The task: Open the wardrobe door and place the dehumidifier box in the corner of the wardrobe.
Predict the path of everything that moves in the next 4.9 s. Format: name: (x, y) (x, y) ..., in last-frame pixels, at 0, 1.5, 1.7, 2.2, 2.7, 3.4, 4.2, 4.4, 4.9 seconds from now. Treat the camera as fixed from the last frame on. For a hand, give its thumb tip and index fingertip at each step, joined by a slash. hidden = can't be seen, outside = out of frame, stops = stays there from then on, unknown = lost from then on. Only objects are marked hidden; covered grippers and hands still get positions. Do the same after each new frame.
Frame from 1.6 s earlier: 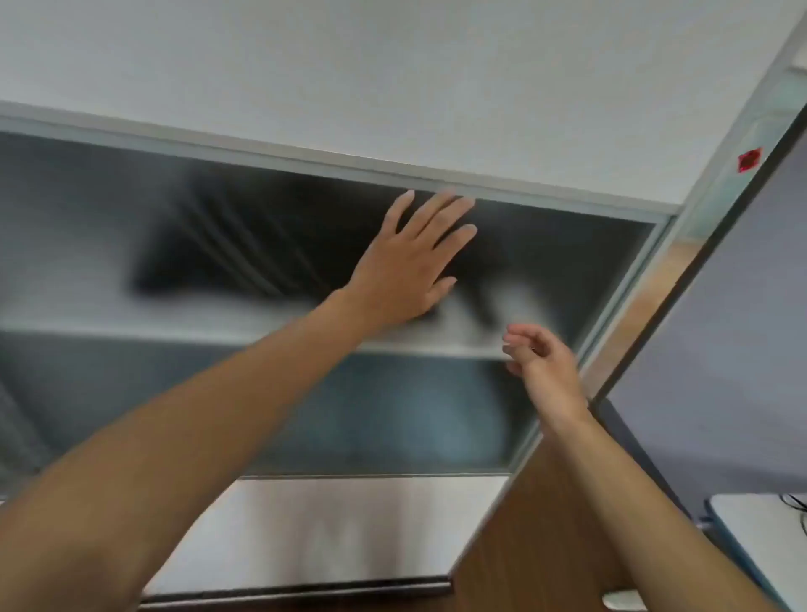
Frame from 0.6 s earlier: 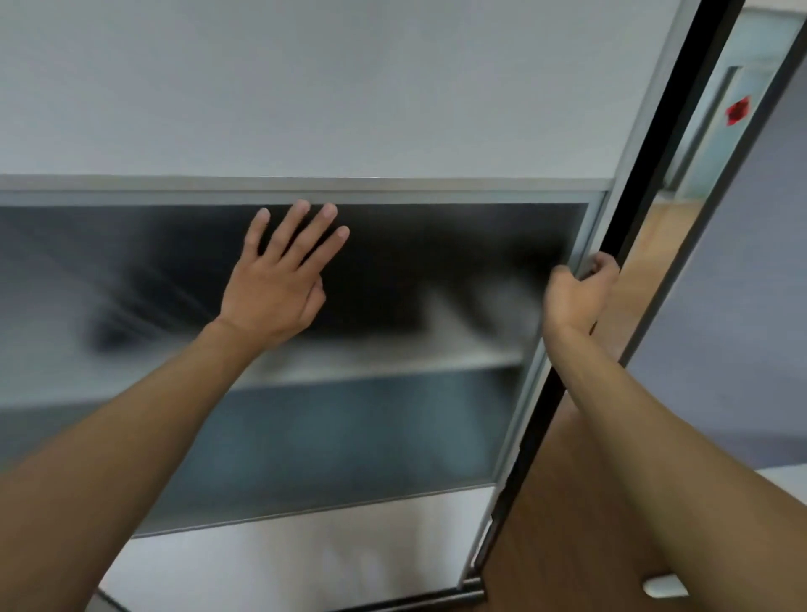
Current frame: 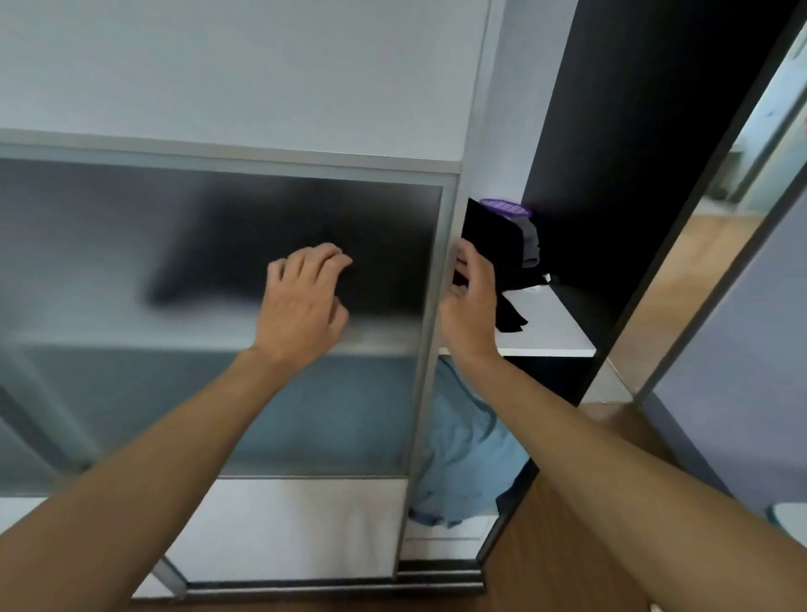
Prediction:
sliding wardrobe door with frosted glass: (195, 328) (187, 349) stops
dehumidifier box with purple lid: (506, 212) (506, 212) (506, 212) (506, 212) (498, 211) (497, 207) (463, 214) (445, 248) (160, 423)
left hand: (334, 300)/(342, 263) (434, 323)/(438, 306) (474, 291)/(485, 282) (504, 194)/(503, 193) (496, 233)/(484, 231) (490, 216)/(489, 213) (446, 185)/(448, 207) (426, 230)/(428, 248) (69, 463)/(105, 445)
right hand: (447, 295)/(456, 244) (512, 370)/(504, 337) (518, 357)/(509, 338) (536, 266)/(526, 262) (508, 207)/(517, 196) (491, 213)/(507, 192) (466, 176)/(468, 171) (480, 205)/(464, 225) (214, 360)/(195, 387)

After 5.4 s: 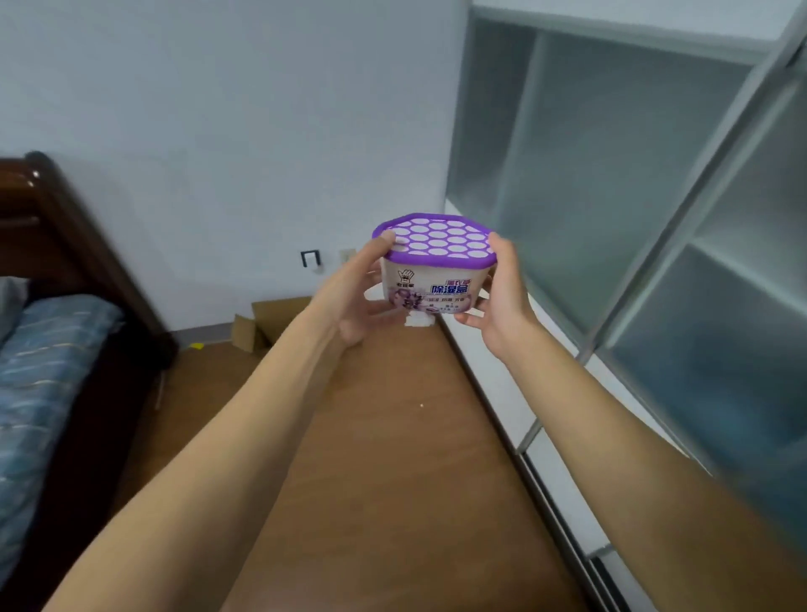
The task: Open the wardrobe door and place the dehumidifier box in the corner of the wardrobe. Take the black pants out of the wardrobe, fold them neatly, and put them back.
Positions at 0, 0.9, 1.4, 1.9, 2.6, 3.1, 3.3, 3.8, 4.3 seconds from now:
dehumidifier box with purple lid: (434, 264) (298, 199) (252, 200) (259, 232) (284, 314) (293, 347) (296, 349) (290, 343) (290, 343)
left hand: (400, 238)/(406, 257) (277, 198)/(278, 210) (234, 195)/(238, 207) (245, 235)/(247, 237) (273, 311)/(274, 313) (287, 341)/(285, 346) (290, 345)/(287, 352) (260, 298)/(261, 299) (208, 265)/(209, 264)
right hand: (485, 241)/(457, 256) (318, 184)/(314, 196) (270, 192)/(271, 201) (275, 226)/(271, 228) (291, 304)/(292, 312) (297, 335)/(298, 344) (300, 336)/(300, 346) (271, 290)/(270, 298) (250, 266)/(249, 268)

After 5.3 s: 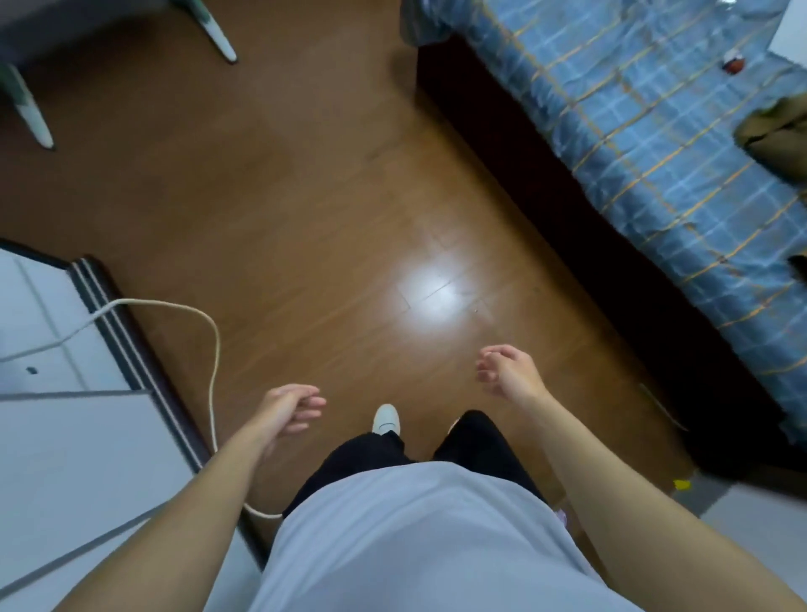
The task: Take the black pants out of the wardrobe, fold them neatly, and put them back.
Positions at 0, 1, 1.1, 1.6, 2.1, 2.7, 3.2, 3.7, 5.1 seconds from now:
left hand: (309, 393)/(320, 395) (229, 264)/(242, 265) (215, 244)/(227, 246) (122, 3)/(134, 2) (97, 11)/(105, 8) outside outside outside outside
right hand: (488, 357)/(478, 358) (301, 74)/(296, 76) (288, 63)/(286, 67) (307, 43)/(309, 57) outside outside outside outside outside

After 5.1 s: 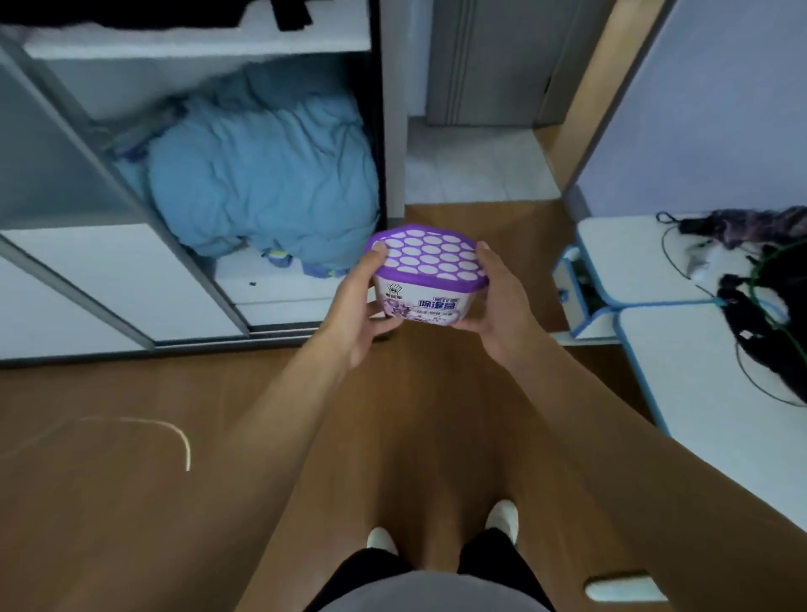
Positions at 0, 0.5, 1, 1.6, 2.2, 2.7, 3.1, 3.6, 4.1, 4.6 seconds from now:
dehumidifier box with purple lid: (427, 274) (312, 165) (249, 13) outside outside outside outside outside outside outside
left hand: (387, 250)/(397, 262) (246, 118)/(267, 148) outside outside outside outside outside outside outside outside
right hand: (472, 250)/(461, 258) (336, 121)/(331, 136) outside outside outside outside outside outside outside outside

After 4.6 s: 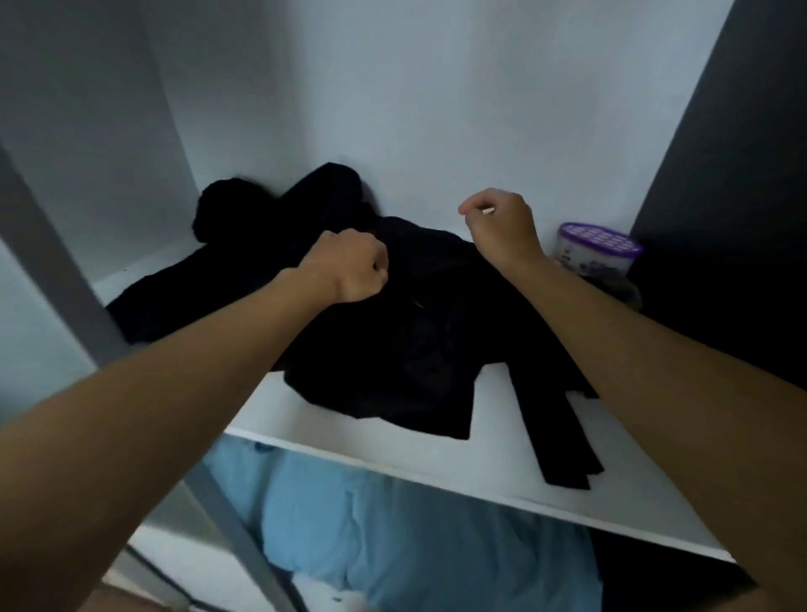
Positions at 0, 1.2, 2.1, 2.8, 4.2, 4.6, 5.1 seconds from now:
black pants: (233, 252) (233, 252) (185, 301) (163, 362) (40, 427) outside outside
left hand: (381, 270)/(386, 271) (70, 328)/(35, 351) (143, 292)/(145, 306) (121, 275)/(129, 291) outside outside outside
right hand: (471, 213)/(456, 216) (247, 294)/(258, 263) (139, 374)/(157, 375) (55, 461)/(68, 463) outside outside/(30, 432) outside

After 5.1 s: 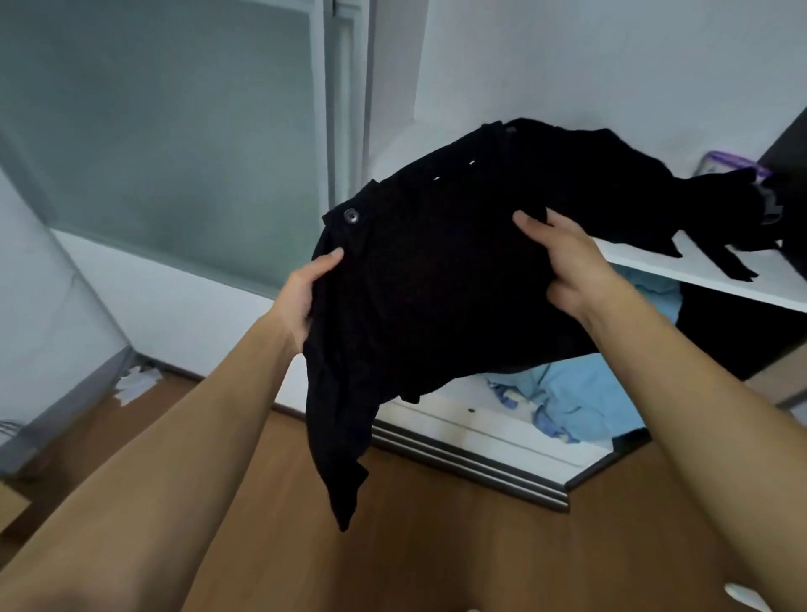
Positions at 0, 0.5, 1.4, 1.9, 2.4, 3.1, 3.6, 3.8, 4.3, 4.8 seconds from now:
black pants: (435, 290) (457, 291) (552, 380) (512, 444) (215, 442) (188, 487) (338, 461) (380, 436) (476, 443) (489, 511)
left hand: (345, 256)/(370, 266) (373, 242)/(373, 229) (532, 477)/(554, 395) (492, 365)/(468, 364) (158, 353)/(150, 343) (123, 323)/(131, 326) (280, 346)/(286, 355) (319, 342)/(313, 360) (423, 378)/(431, 383) (461, 378)/(465, 399)
right hand: (512, 214)/(500, 210) (598, 251)/(579, 241) (560, 395)/(547, 385) (544, 415)/(535, 399) (246, 369)/(255, 344) (244, 376)/(255, 355) (374, 372)/(370, 351) (428, 366)/(419, 354) (546, 355)/(508, 371) (547, 417)/(536, 412)

